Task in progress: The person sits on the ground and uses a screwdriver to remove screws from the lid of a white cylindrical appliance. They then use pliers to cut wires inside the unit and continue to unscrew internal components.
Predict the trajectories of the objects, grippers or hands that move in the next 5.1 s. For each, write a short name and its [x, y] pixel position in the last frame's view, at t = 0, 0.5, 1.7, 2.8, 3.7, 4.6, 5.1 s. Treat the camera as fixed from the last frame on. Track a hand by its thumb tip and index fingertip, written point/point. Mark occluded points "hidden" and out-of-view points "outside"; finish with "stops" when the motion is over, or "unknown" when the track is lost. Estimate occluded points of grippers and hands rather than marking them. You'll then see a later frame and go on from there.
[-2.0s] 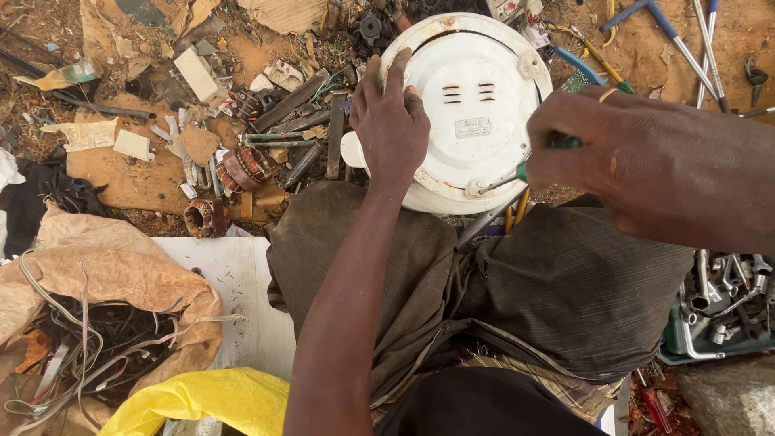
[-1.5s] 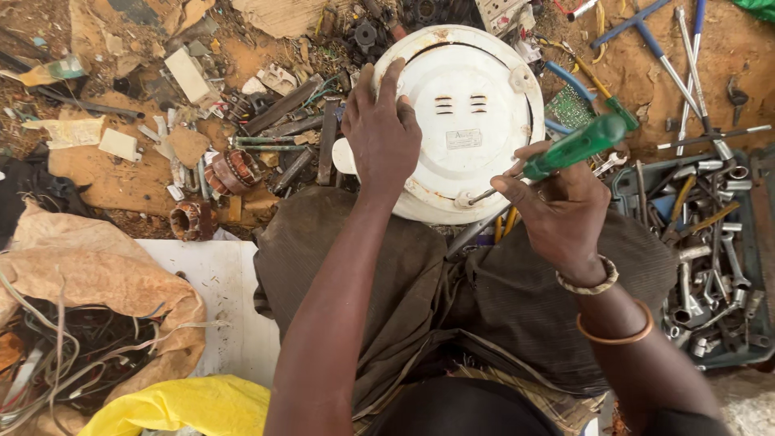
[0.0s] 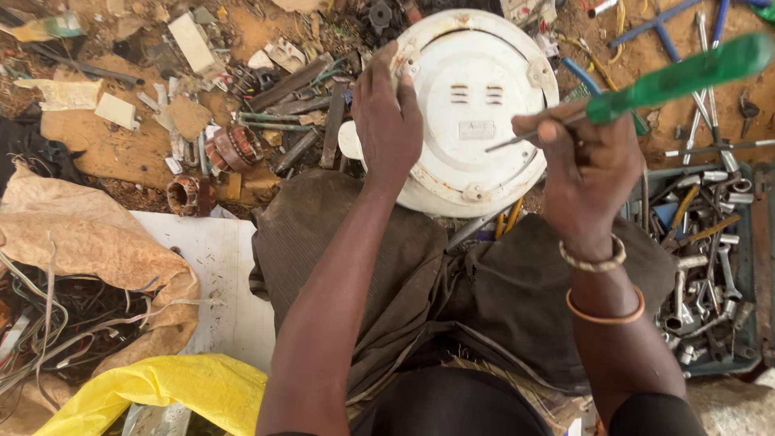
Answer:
white cylindrical appliance body: [460, 115] [455, 117] [453, 120] [454, 118] [452, 118] [448, 121] [442, 118]
green-handled screwdriver with steel shaft: [624, 102] outside [458, 22] [460, 19] [485, 7] [504, 52] [554, 76]
left hand: [408, 81]/[392, 45] [418, 95]/[411, 48] [419, 92]/[406, 52] [418, 100]/[408, 58] [418, 100]/[409, 58] [435, 99]/[409, 57] [443, 107]/[414, 54]
right hand: [545, 109]/[546, 111] [447, 11]/[459, 15] outside/[498, 9] outside/[498, 24] outside/[512, 2] [519, 55]/[545, 52] [582, 107]/[559, 77]

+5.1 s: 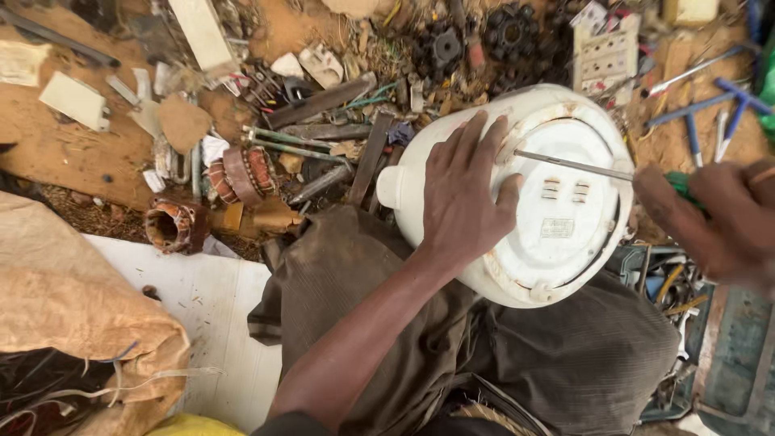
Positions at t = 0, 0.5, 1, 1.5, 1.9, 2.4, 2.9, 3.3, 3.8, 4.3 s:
white cylindrical appliance body: [511, 196] [512, 197] [514, 198] [513, 199] [518, 199] [519, 199] [517, 199] [517, 199] [521, 201] [526, 202]
round white vented lid: [562, 203] [564, 205] [564, 208] [564, 208] [565, 209] [564, 210] [559, 205] [558, 204] [546, 206] [540, 206]
green-handled screwdriver with steel shaft: [630, 177] [631, 177] [637, 155] [618, 140] [623, 141] [594, 144] [657, 184] [627, 159] [644, 137] [615, 139]
left hand: [512, 184]/[495, 119] [513, 184]/[490, 119] [512, 175]/[491, 112] [513, 171]/[497, 113] [512, 169]/[502, 113] [505, 161]/[512, 123] [504, 147]/[504, 116] [504, 147]/[493, 122] [506, 152]/[496, 120] [508, 150]/[504, 119]
right hand: [655, 219]/[634, 178] [655, 214]/[646, 191] [648, 179]/[642, 157] [649, 189]/[653, 142] [649, 176]/[654, 136] [651, 171]/[639, 125] [678, 228]/[677, 165] [663, 189]/[677, 140] [588, 136]/[636, 99] [554, 144]/[580, 127]

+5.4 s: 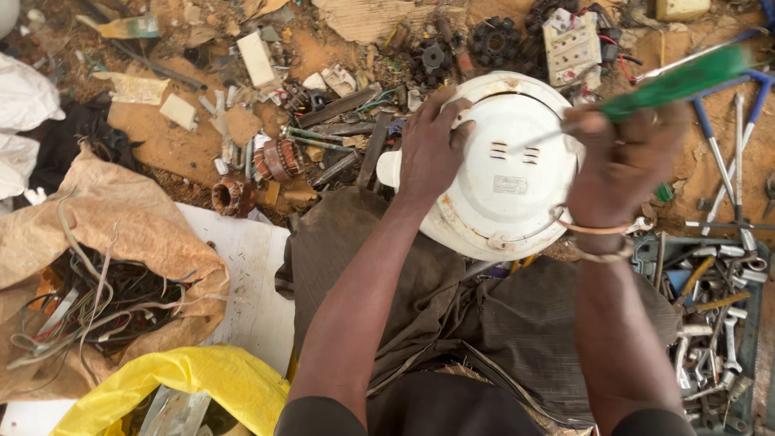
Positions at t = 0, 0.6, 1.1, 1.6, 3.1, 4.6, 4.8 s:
green-handled screwdriver with steel shaft: [618, 107] [711, 134] [672, 114] [605, 133] [639, 119] [659, 123] [661, 121]
right hand: [588, 107]/[653, 85] [700, 134]/[754, 117] [656, 100]/[712, 81] [699, 97]/[649, 131] [735, 81]/[679, 108] [677, 126]/[707, 132] [695, 135]/[669, 123]

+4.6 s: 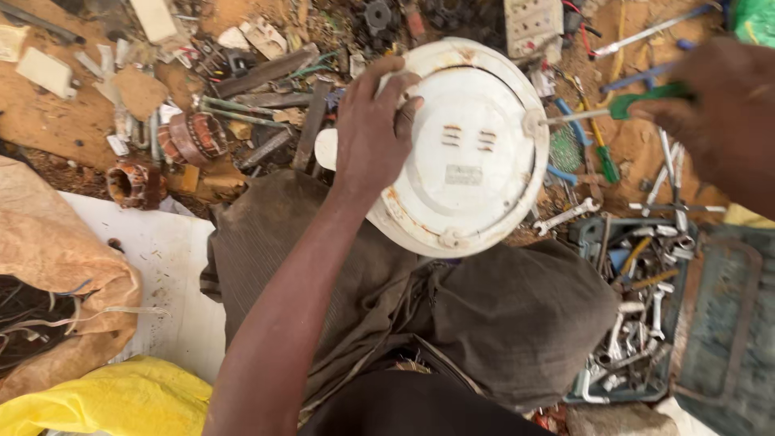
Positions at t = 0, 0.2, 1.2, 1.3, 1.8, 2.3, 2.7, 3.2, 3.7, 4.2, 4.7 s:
green-handled screwdriver with steel shaft: [618, 108] [627, 159] [640, 205] [646, 206] [686, 167] [700, 188] hidden hidden hidden [615, 178] [624, 226]
left hand: [416, 103]/[413, 82] [416, 100]/[413, 79] [416, 98]/[412, 78] [418, 97]/[412, 77] [415, 98]/[409, 78] [416, 99]/[411, 80] [417, 101]/[412, 80] [417, 103]/[402, 84] [416, 102]/[401, 85] [405, 102]/[396, 90] [400, 100]/[390, 87]
right hand: [636, 112]/[665, 121] [655, 126]/[630, 110] [622, 130]/[619, 103] [632, 130]/[627, 105] [587, 101]/[616, 73] [566, 117]/[575, 116] [555, 115]/[565, 114] [561, 117]/[568, 103] [558, 115]/[563, 113] [571, 188]/[570, 189] [593, 177]/[611, 168]

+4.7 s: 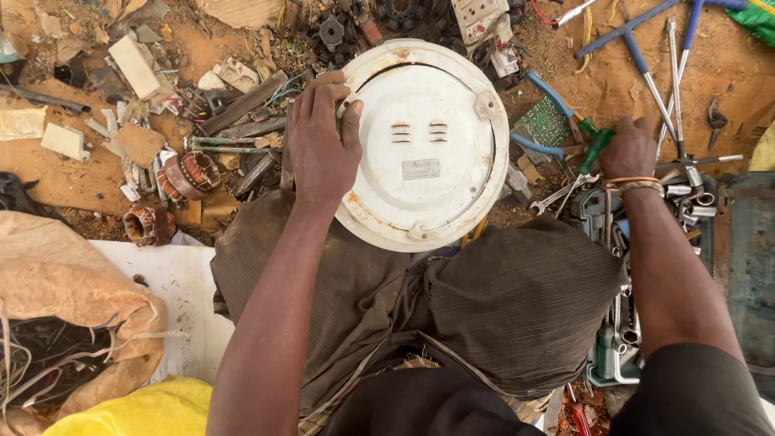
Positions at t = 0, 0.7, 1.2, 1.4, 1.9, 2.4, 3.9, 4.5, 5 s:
green-handled screwdriver with yellow shaft: [579, 120] [657, 152] [477, 205] [456, 201] [554, 142] [566, 141] [531, 187] [529, 238] [486, 269]
left hand: [355, 107]/[343, 96] [359, 102]/[347, 90] [363, 100]/[350, 89] [364, 101]/[353, 91] [364, 102]/[352, 91] [358, 100]/[346, 85] [366, 96]/[352, 90] [362, 97]/[355, 75] [368, 90]/[358, 70]
right hand: [591, 144]/[609, 132] [676, 142]/[690, 143] [460, 243]/[456, 233] [431, 245]/[406, 242] [623, 101]/[638, 102] [608, 122]/[600, 121] [518, 187]/[529, 178] [536, 246]/[542, 241] [495, 275]/[509, 285]

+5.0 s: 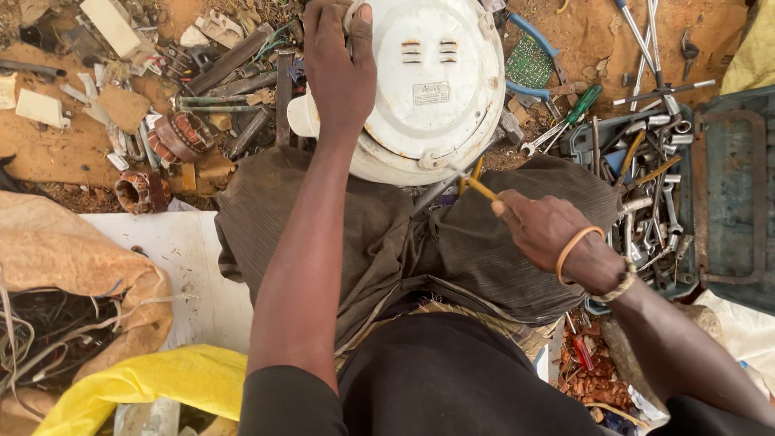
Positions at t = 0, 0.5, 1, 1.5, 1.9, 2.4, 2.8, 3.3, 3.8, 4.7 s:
white cylindrical appliance body: [407, 88] [404, 84] [409, 83] [403, 106] [414, 87] [412, 74] [407, 73] [406, 80] stops
round white vented lid: [430, 68] [428, 69] [428, 64] [429, 105] [439, 66] [450, 47] [441, 52] [425, 65] stops
green-handled screwdriver with yellow shaft: [490, 195] [466, 195] [458, 194] [459, 268] [413, 273] [447, 248] [457, 240] [495, 212] [513, 283] [589, 258]
left hand: [365, 16]/outside [368, 20]/[357, 16] [365, 7]/[358, 6] [385, 57]/[373, 71] [393, 44]/[363, 18] [416, 13]/outside [404, 33]/outside [402, 239]/[405, 234] [401, 277]/[402, 274] [383, 219]/[378, 225]
right hand: [499, 203]/[511, 215] [468, 200]/[469, 217] [451, 196]/[439, 213] [458, 264]/[458, 263] [428, 268]/[415, 261] [449, 256]/[448, 241] [456, 260]/[456, 244] [453, 219]/[451, 213] [506, 307]/[514, 278] [579, 276]/[588, 248]

